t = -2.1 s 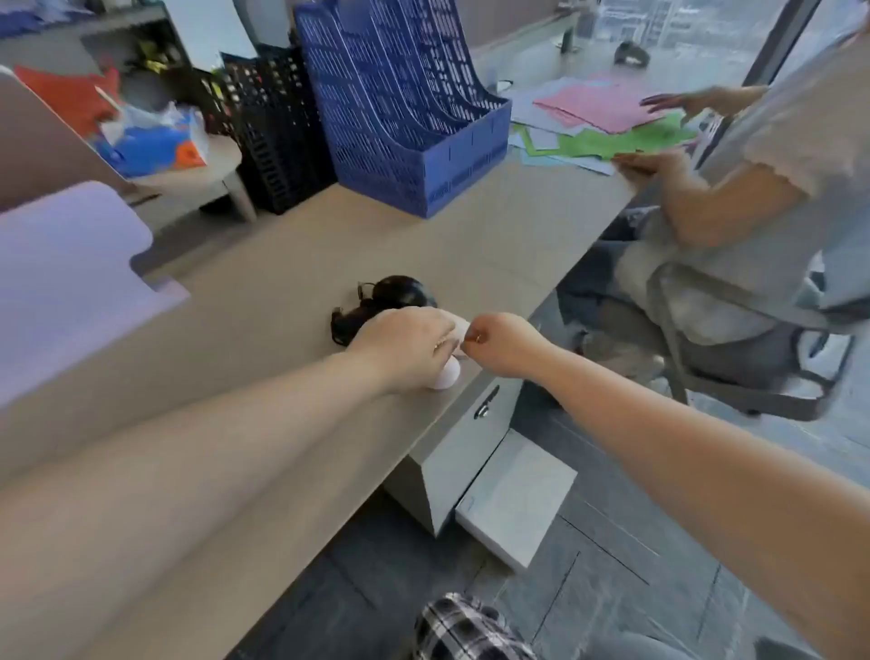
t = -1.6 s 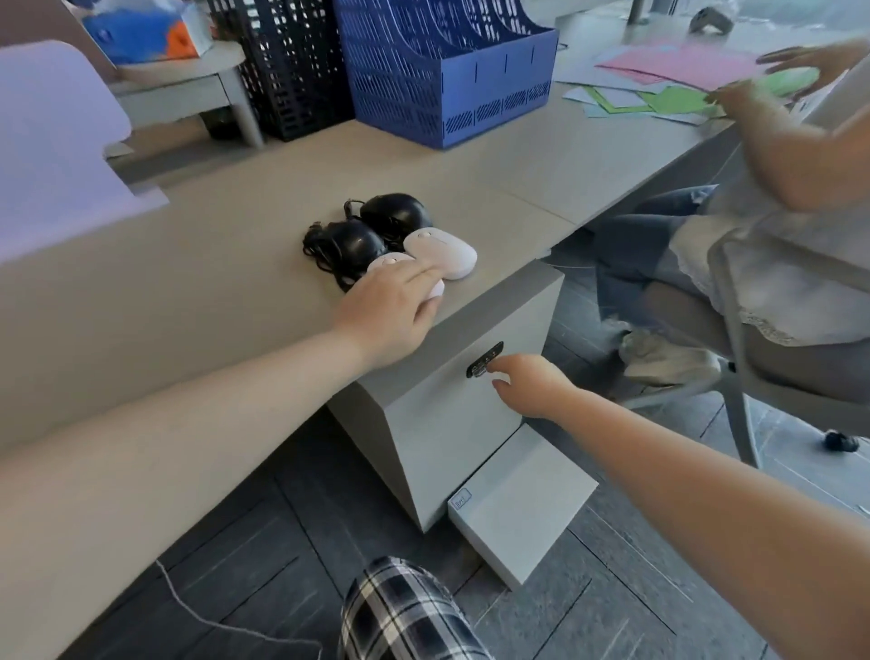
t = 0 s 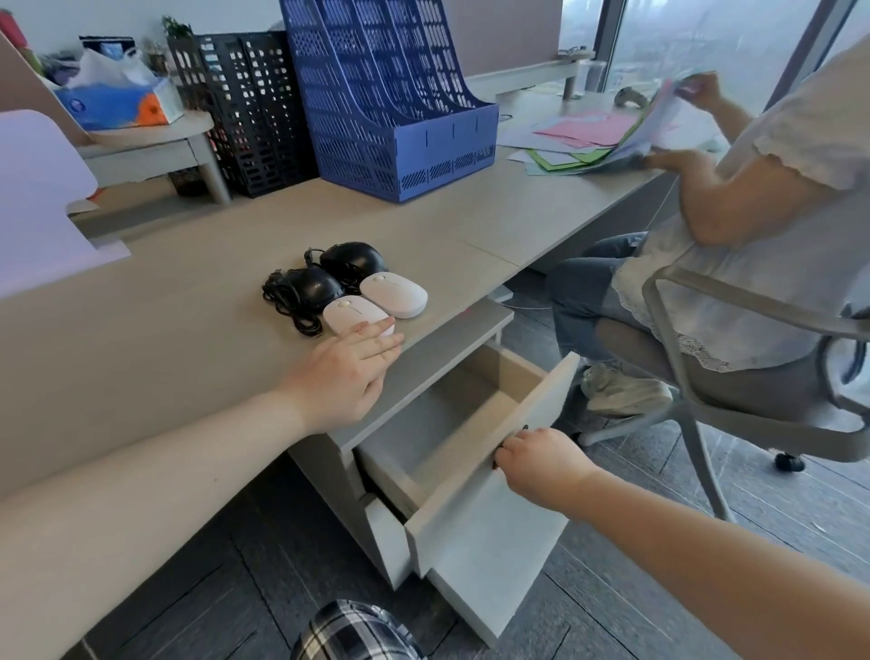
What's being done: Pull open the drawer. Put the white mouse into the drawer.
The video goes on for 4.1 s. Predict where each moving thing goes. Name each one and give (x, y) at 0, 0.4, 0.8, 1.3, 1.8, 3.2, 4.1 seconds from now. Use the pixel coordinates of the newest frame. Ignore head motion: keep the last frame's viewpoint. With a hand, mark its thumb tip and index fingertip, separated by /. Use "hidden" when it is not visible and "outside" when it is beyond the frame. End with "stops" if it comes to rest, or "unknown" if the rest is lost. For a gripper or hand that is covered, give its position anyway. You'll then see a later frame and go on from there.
light wooden drawer: (465, 442) (480, 462) (499, 479) (521, 497) (503, 449) stops
white wireless mouse: (356, 316) (356, 316) (356, 316) (356, 316) (356, 316) (480, 404) (446, 432)
white wireless mouse: (394, 294) (394, 294) (394, 294) (394, 294) (394, 294) (523, 364) (471, 411)
left hand: (376, 367)/(390, 353) (374, 378)/(385, 367) (366, 388)/(377, 376) (365, 388)/(376, 375) (363, 360)/(366, 345) (525, 426)/(460, 375) (488, 452)/(434, 414)
right hand: (522, 482)/(520, 474) (525, 450)/(551, 472) (557, 464)/(583, 477) (590, 494)/(623, 505) (455, 343)/(467, 363) (512, 381)/(527, 337) (465, 424)/(473, 393)

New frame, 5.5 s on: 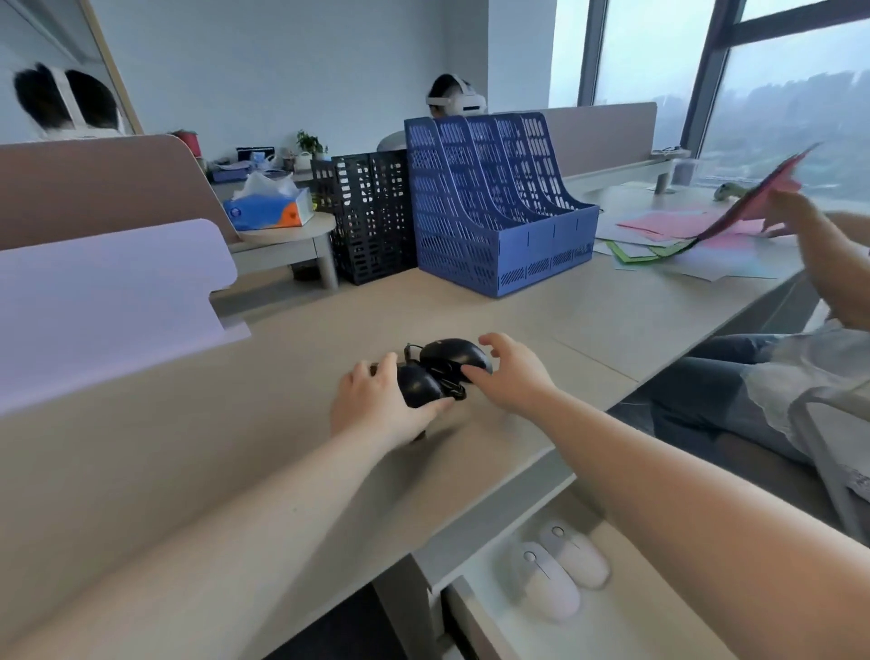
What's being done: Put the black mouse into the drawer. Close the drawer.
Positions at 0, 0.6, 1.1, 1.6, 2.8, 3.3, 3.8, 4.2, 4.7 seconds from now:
light wooden drawer: (618, 606) (618, 606) (618, 606) (618, 606) (618, 606) (618, 606) (618, 606) (618, 606) (604, 622)
black wired mouse: (413, 385) (417, 383) (422, 387) (440, 397) outside outside outside outside outside
black wired mouse: (455, 358) (450, 356) (466, 355) (492, 359) (685, 600) (655, 622) (633, 614) (657, 639) (657, 639)
left hand: (452, 397)/(399, 361) (455, 400)/(418, 363) (448, 409)/(426, 372) (460, 424)/(443, 379) outside/(623, 626) outside/(599, 617) outside/(591, 622) (609, 590)/(601, 582) (512, 462)/(491, 431)
right hand: (463, 365)/(479, 338) (448, 367)/(461, 330) (466, 365)/(478, 330) (490, 371)/(503, 341) (686, 618)/(684, 568) (652, 651)/(647, 585) (628, 644)/(628, 583) (810, 613)/(794, 592) (833, 638)/(845, 639)

